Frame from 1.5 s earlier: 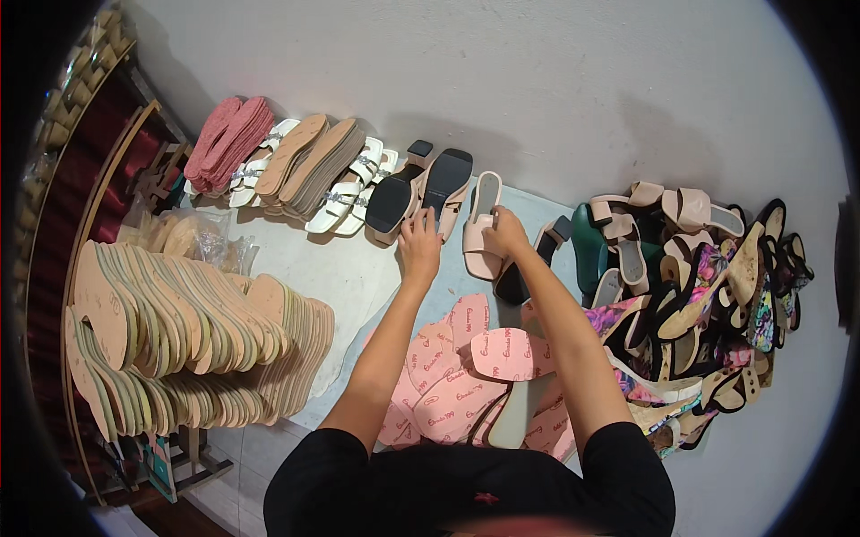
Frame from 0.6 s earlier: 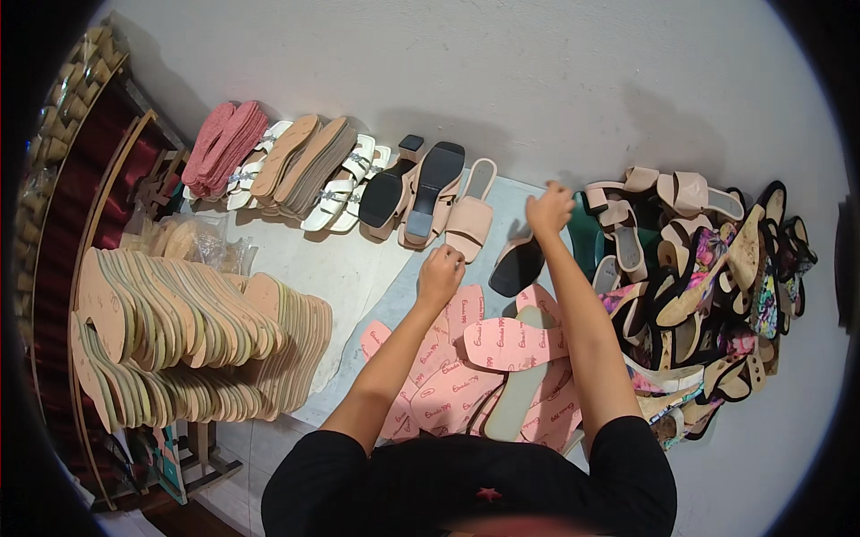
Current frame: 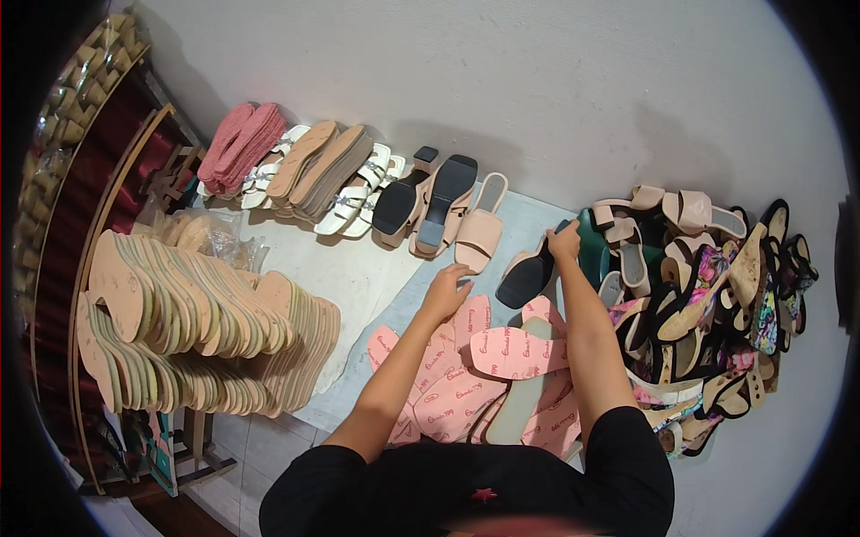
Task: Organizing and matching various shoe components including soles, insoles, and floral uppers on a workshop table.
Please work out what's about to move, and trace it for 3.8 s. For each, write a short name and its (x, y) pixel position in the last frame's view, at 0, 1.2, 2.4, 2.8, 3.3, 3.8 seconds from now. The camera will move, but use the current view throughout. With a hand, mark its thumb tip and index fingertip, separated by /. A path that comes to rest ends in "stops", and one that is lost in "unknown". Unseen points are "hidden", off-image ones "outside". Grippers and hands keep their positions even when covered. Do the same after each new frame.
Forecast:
beige block-heel slide sandal: (481, 223) (465, 234) (477, 218) (459, 225) stops
beige heeled sandal with black sole: (536, 266) (488, 208) (499, 230) (485, 222) stops
left hand: (469, 284)/(471, 271) (472, 268)/(462, 247) (460, 263)/(453, 259) stops
right hand: (546, 231)/(572, 220) (476, 249)/(468, 247) (510, 177)/(526, 168) (491, 171)/(510, 174) (481, 177)/(512, 163) (489, 186)/(511, 165)

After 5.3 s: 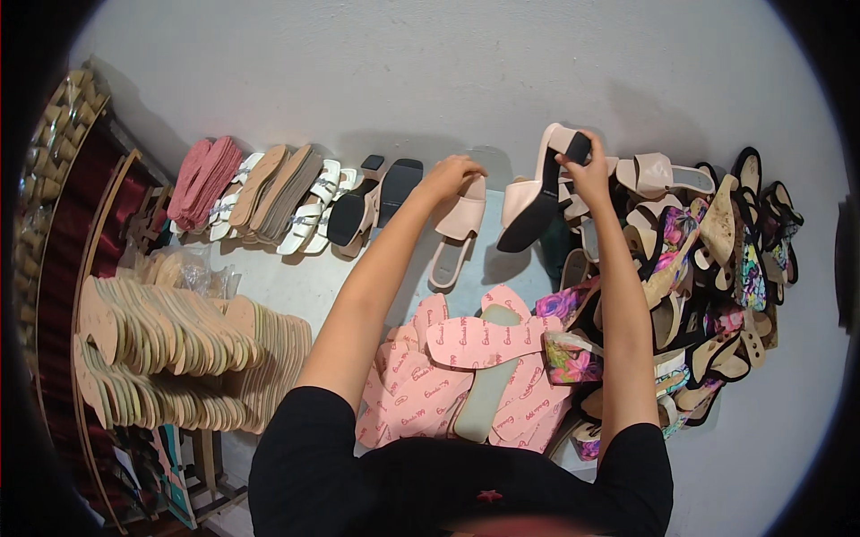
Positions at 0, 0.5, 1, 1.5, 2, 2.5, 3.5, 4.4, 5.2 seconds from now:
beige block-heel slide sandal: (457, 228) (450, 221) (433, 216) (410, 223) (413, 223) (409, 223) stops
beige heeled sandal with black sole: (540, 195) (515, 204) (467, 213) (440, 225) (443, 219) (436, 221) stops
beige block-heel slide sandal: (590, 228) (590, 228) (590, 228) (590, 228) (590, 228) (590, 228) (590, 228) (588, 217) (512, 211)
left hand: (477, 181)/(484, 169) (462, 255)/(438, 226) (439, 254)/(420, 228) (436, 270)/(419, 253) (436, 270)/(420, 255) (435, 269)/(416, 254) (534, 316)/(523, 284) (566, 391)/(575, 346) (483, 252)/(486, 245)
right hand: (558, 156)/(577, 132) (528, 164)/(544, 141) (470, 171)/(483, 145) (441, 187)/(454, 165) (441, 189)/(475, 178) (436, 197)/(467, 196) (621, 263)/(641, 241) (570, 229)/(596, 212) (510, 212)/(537, 196)

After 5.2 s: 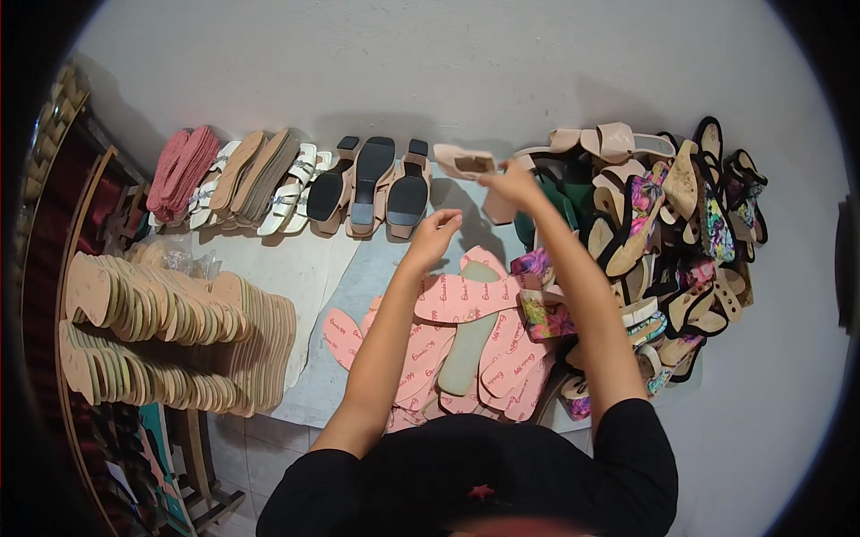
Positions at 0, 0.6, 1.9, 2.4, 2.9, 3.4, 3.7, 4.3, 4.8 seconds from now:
beige block-heel slide sandal: (484, 177) (452, 198) (449, 187) (449, 188) (460, 181) (460, 181) (460, 181) (460, 181) (441, 177)
beige heeled sandal with black sole: (626, 142) (626, 142) (626, 142) (626, 142) (587, 98) (454, 186) (432, 191) (455, 198) (465, 190)
left hand: (459, 218)/(460, 214) (417, 228)/(414, 224) (444, 258)/(457, 241) (445, 254)/(457, 235) (445, 216)/(448, 201) (436, 184)/(456, 202) (442, 192)/(435, 185) (462, 219)/(444, 188) (439, 232)/(437, 223)
right hand: (481, 181)/(506, 168) (442, 222)/(472, 210) (475, 173)/(480, 161) (588, 144)/(593, 129) (594, 103)/(598, 89) (480, 178)/(498, 173) (446, 232)/(462, 208) (452, 179)/(456, 182) (458, 172)/(466, 174)

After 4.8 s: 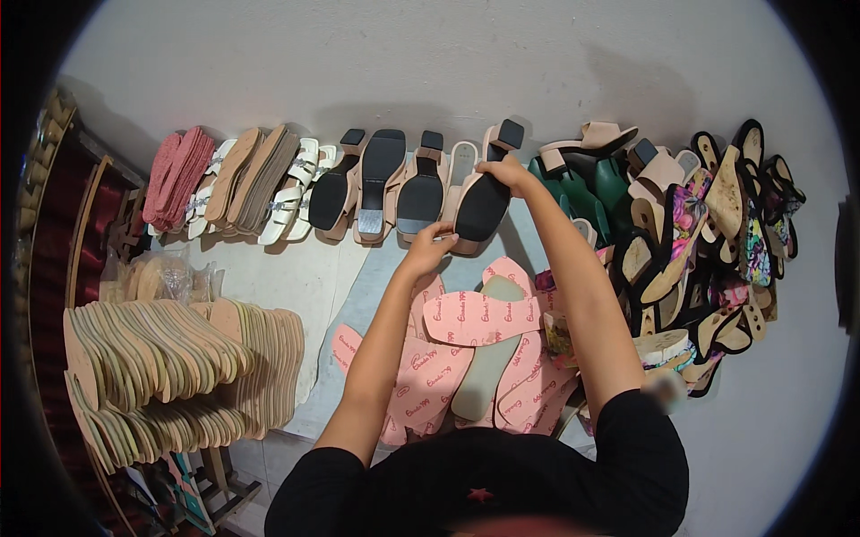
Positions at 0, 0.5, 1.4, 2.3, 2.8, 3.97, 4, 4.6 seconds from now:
beige block-heel slide sandal: (460, 185) (457, 204) (451, 201) hidden hidden hidden hidden hidden
beige heeled sandal with black sole: (486, 189) (495, 166) (471, 187) stops
beige block-heel slide sandal: (589, 141) (589, 141) (589, 141) (587, 150) (539, 168) (527, 187) stops
left hand: (457, 237)/(455, 224) (439, 248)/(438, 241) (467, 253)/(457, 230) (483, 255)/(485, 233) (485, 248)/(484, 226) (428, 253)/(429, 239) (432, 248)/(433, 235) (479, 203)/(482, 196)
right hand: (479, 167)/(487, 168) (484, 177)/(468, 172) (469, 195)/(457, 188) (600, 140)/(604, 133) (532, 166)/(539, 164) (518, 164)/(532, 145) (523, 161)/(533, 139) (513, 208)/(509, 206)

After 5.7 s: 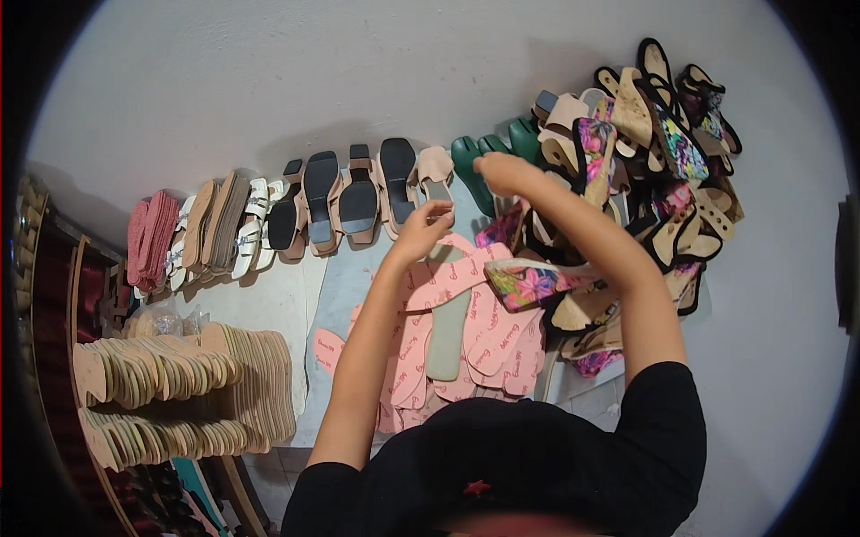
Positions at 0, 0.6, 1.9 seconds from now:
pink-purple floral wedge sandal: (503, 228) (515, 213) (566, 208)
left hand: (452, 216)/(453, 206) (517, 237)/(500, 205) (533, 200)/(546, 187)
right hand: (491, 179)/(483, 173) (543, 209)/(543, 194) (566, 266)/(583, 203)

